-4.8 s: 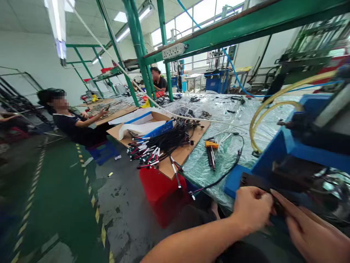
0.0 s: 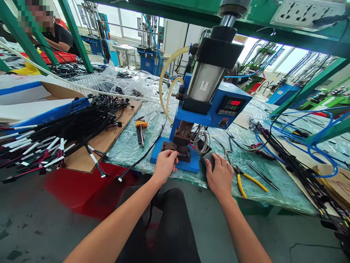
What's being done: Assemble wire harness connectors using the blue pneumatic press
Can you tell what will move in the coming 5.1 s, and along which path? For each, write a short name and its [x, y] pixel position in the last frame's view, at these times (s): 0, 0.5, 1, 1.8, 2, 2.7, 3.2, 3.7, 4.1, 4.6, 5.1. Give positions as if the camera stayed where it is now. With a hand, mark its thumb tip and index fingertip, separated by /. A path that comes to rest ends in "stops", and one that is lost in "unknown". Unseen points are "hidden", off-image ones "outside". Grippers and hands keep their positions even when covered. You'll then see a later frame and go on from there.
black wire harness with connector: [180, 155] [180, 153] [180, 154] [176, 173] [160, 189] [161, 196] [161, 204] [164, 210] [167, 213] stops
left hand: [178, 151]/[178, 158] [178, 151]/[178, 157] [179, 151]/[178, 158] [175, 167]/[175, 175] [158, 180]/[160, 189] [157, 192]/[164, 196] [157, 199]/[160, 202] [161, 204]/[164, 206] [166, 203]/[168, 209] [167, 199]/[167, 206] [168, 199]/[169, 205]

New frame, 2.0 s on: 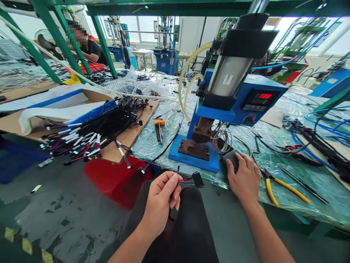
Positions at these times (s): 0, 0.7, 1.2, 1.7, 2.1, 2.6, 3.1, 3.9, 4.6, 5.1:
black wire harness with connector: [181, 183] [182, 189] [182, 197] [185, 202] [188, 206] [186, 203] [187, 205] [194, 177] [197, 160] [197, 159]
left hand: [180, 174]/[181, 183] [178, 185]/[184, 189] [178, 191]/[181, 195] [183, 196]/[184, 199] [188, 196]/[188, 202] [188, 192]/[188, 199] [189, 193]/[190, 199] [198, 170]/[195, 172] [198, 149]/[197, 151] [199, 148]/[199, 151]
right hand: [230, 160]/[235, 153] [223, 176]/[221, 164] [193, 189]/[187, 176] [188, 187]/[186, 197] [189, 186]/[189, 198] [190, 184]/[189, 195] [193, 185]/[192, 196] [204, 179]/[195, 175] [205, 161]/[197, 148] [205, 159]/[197, 147]

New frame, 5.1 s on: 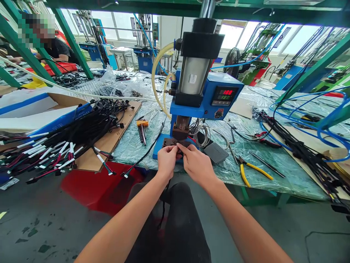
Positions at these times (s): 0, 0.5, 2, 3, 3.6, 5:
black wire harness with connector: [178, 155] [179, 155] [180, 149] [180, 150] [181, 150] [160, 180]
left hand: [179, 145]/[180, 148] [178, 146]/[179, 148] [179, 145]/[179, 147] [180, 146]/[178, 148] [180, 145]/[179, 148] [159, 173]/[160, 177]
right hand: [186, 154]/[178, 143] [185, 152]/[178, 143] [199, 151]/[195, 145] [212, 152]/[215, 146] stops

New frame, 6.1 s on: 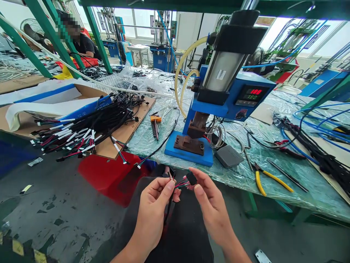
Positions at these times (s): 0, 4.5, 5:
black wire harness with connector: [176, 186] [147, 195] [137, 191]
right hand: [195, 182]/[190, 168] [143, 173]/[141, 173] [159, 212]/[154, 201]

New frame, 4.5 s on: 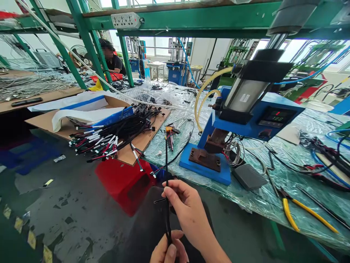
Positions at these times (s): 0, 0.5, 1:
black wire harness with connector: [167, 208] [154, 202] [160, 205]
right hand: [164, 184]/[160, 184] [174, 228]/[168, 215] [169, 246]/[166, 236]

